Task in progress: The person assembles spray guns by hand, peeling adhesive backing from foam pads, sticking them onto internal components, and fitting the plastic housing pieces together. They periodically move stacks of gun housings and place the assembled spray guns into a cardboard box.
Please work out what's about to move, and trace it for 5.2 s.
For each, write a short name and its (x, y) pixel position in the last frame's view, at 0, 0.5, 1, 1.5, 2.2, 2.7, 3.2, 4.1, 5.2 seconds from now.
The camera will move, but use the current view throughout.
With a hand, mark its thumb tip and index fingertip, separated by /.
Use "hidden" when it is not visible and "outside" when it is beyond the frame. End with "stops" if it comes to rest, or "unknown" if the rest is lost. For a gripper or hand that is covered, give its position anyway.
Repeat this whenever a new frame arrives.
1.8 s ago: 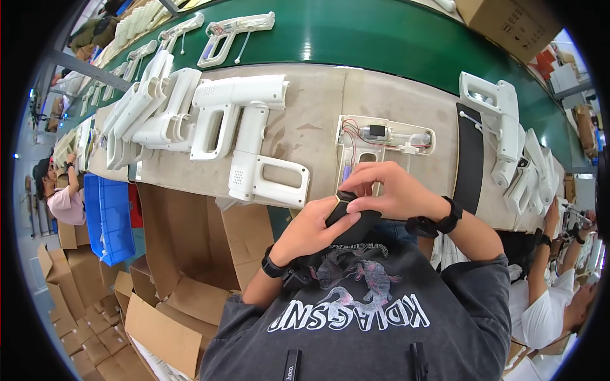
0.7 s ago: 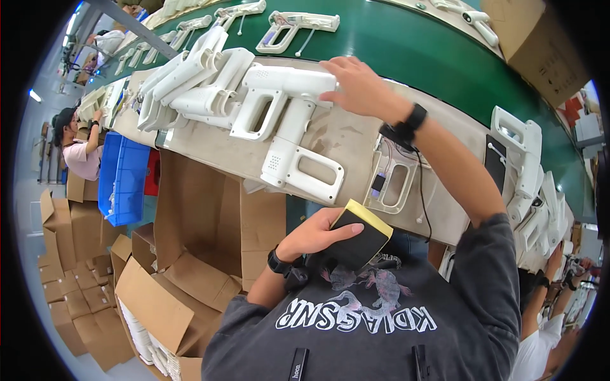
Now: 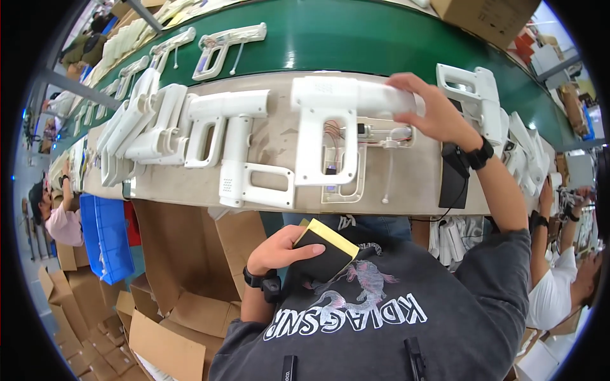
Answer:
black foam pad sheet with yellow backing: (322, 251) (331, 250) (332, 247) (312, 207) (340, 198) (346, 200) (350, 204) (371, 208) (323, 221)
white spray gun housing cover: (343, 107) (368, 136) (366, 136) (360, 138) (444, 151) (552, 155) (545, 158) hidden hidden
open spray gun housing with motor and battery: (226, 43) (226, 43) (226, 43) (226, 43) (226, 43) (226, 43) (226, 43) (226, 43) (273, 32)
left hand: (322, 251)/(329, 241) (330, 248)/(336, 239) (330, 245)/(335, 236) (300, 189)/(309, 178) (321, 170)/(338, 164) (330, 179)/(341, 176) (337, 187)/(347, 185) (367, 196)/(375, 195) (314, 218)/(328, 210)
right hand: (402, 118)/(391, 83) (408, 146)/(400, 116) (403, 147)/(395, 117) (397, 138)/(396, 120) (474, 179)/(466, 160) (557, 183)/(552, 180) (541, 167)/(537, 170) (548, 176)/(550, 176) (262, 68)/(266, 59)

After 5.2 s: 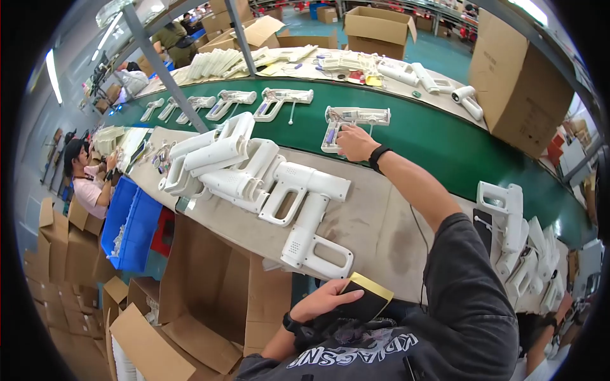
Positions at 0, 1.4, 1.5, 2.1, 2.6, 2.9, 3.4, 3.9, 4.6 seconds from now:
black foam pad sheet with yellow backing: (365, 297) (373, 286) (373, 286) (367, 294) (369, 294) (368, 297) (364, 299) (373, 297) (392, 280)
open spray gun housing with motor and battery: (353, 121) (404, 239) stops
small black foam pad: hidden (387, 285) (388, 286) (411, 228) (405, 231) (401, 232) (449, 208) (440, 228) (422, 220)
left hand: (360, 294)/(370, 290) (375, 282)/(375, 276) (374, 283)/(375, 276) (365, 281)/(367, 274) (366, 283)/(369, 275) (366, 287)/(370, 278) (360, 289)/(363, 279) (369, 287)/(369, 274) (406, 251)/(386, 233)
right hand: (340, 155)/(345, 148) (392, 293)/(389, 280) (391, 296)/(388, 282) (409, 234)/(411, 225) (408, 236)/(408, 226) (405, 238)/(404, 228) (448, 216)/(448, 207) (442, 236)/(447, 221) (426, 226)/(424, 216)

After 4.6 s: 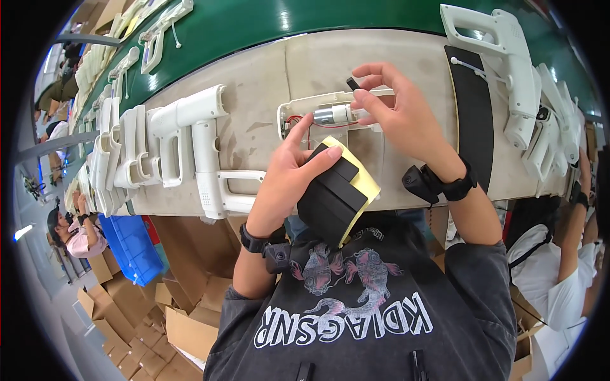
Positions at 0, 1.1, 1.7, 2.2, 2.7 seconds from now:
black foam pad sheet with yellow backing: (336, 192) (322, 206) (307, 212) (298, 228) (315, 245)
small black foam pad: (353, 84) (343, 93) (326, 113) stops
small black foam pad: hidden hidden hidden (317, 224) (316, 175)
left hand: (336, 148)/(311, 120) (310, 174)/(302, 134) (307, 215)/(280, 158) (313, 236)/(280, 184) (317, 248)/(300, 199)
right hand: (360, 93)/(355, 75) (356, 101)/(346, 81) (346, 135)/(331, 115) (333, 234)/(312, 216) (334, 169)/(311, 168)

